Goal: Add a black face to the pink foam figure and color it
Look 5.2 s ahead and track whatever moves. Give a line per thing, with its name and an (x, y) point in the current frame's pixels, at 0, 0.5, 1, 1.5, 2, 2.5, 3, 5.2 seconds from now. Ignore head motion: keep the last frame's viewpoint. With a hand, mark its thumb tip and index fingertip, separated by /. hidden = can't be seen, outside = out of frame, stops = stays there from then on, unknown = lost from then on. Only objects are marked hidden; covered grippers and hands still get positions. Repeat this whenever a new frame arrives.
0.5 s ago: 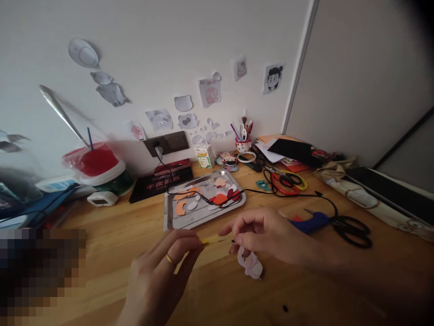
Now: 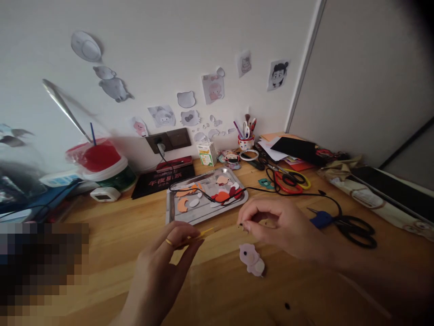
yellow tweezers: (200, 236) (198, 254) (208, 257) (217, 256) (214, 254) (214, 243) (210, 237) (198, 240)
small black foam mouth piece: (241, 225) (243, 232) (243, 238) (244, 241) (249, 237) (257, 242) (262, 246) hidden
left hand: (197, 239)/(198, 235) (214, 250)/(217, 243) (217, 259)/(221, 250) (219, 259)/(221, 251) (212, 256)/(215, 252) (211, 244)/(215, 244) (211, 240)/(213, 234) (252, 272)/(245, 246)
right hand: (248, 227)/(244, 232) (253, 233)/(246, 233) (263, 247)/(247, 242) (274, 260)/(248, 252) (264, 245)/(251, 242) (260, 248)/(261, 254) unknown

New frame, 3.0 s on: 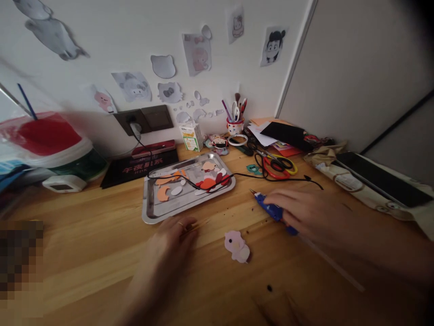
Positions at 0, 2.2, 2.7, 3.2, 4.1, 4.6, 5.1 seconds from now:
yellow tweezers: (193, 226) (179, 230) stops
left hand: (194, 229)/(197, 222) (237, 259)/(231, 234) stops

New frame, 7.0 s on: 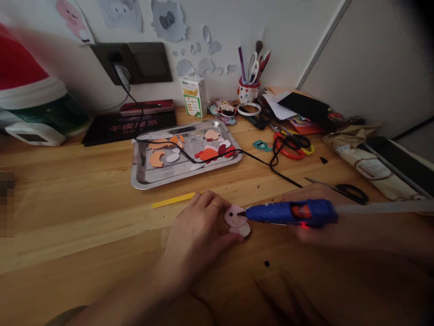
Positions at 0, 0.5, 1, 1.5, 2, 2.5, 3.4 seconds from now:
blue hot glue gun: (299, 209) (290, 212) (292, 212) (293, 211) (292, 212) (313, 199) (290, 178)
yellow tweezers: (174, 200) (174, 200) (174, 200) (174, 200) (174, 200) (174, 200) (184, 202)
left hand: (237, 231)/(231, 210) (236, 233)/(230, 210) (236, 233)/(231, 211) (236, 233)/(230, 211) (236, 232)/(231, 209) (237, 231)/(230, 209) (177, 205)/(178, 205)

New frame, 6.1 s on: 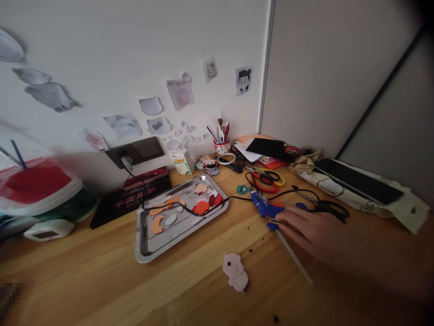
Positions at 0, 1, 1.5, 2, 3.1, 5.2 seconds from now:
yellow tweezers: (278, 224) (265, 252) (255, 263) (255, 265) (262, 280) (247, 265)
small black foam mouth piece: (250, 249) (248, 252) (241, 256) (238, 257) (244, 285) (234, 265)
right hand: (287, 229)/(279, 236) (267, 250)/(262, 254) (257, 260)/(255, 274) (254, 266)/(251, 274) (267, 277)/(264, 289) (250, 263)/(250, 279)

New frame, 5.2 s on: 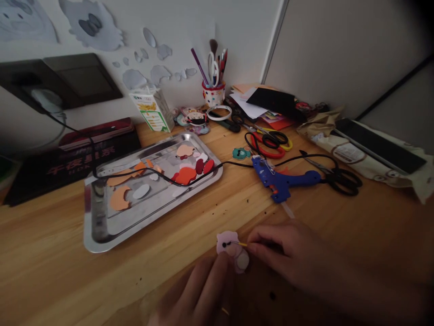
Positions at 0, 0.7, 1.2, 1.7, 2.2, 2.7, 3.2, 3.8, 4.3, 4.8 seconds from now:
yellow tweezers: (247, 245) (245, 246) (250, 230) (250, 222) (254, 228) (242, 229) (246, 229) (241, 231) (254, 218) (265, 212)
right hand: (252, 245)/(250, 261) (252, 243)/(249, 259) (255, 231)/(252, 240) (251, 220)/(250, 215) (235, 243)/(237, 238) (228, 246)/(229, 241) (228, 247)/(227, 240) (227, 249)/(227, 244) (230, 240)/(230, 235) (244, 228)/(241, 228)

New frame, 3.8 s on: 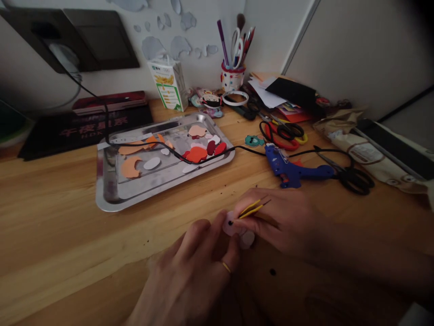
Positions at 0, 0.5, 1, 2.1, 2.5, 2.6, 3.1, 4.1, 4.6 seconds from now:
yellow tweezers: (252, 208) (266, 197) (282, 190) (274, 252) (262, 215) (255, 209) (246, 209) (259, 221) (252, 219)
left hand: (216, 262)/(240, 238) (210, 262)/(241, 236) (209, 259)/(240, 237) (197, 234)/(206, 234) (200, 234)/(208, 235) (203, 234)/(212, 235) (211, 232)/(222, 232) (222, 227)/(228, 224) (223, 227)/(229, 223)
right hand: (237, 222)/(236, 219) (241, 214)/(239, 212) (258, 203)/(255, 203) (274, 254)/(268, 262) (258, 223)/(263, 229) (247, 216)/(257, 223) (238, 214)/(241, 217) (275, 228)/(256, 217) (270, 226)/(253, 218)

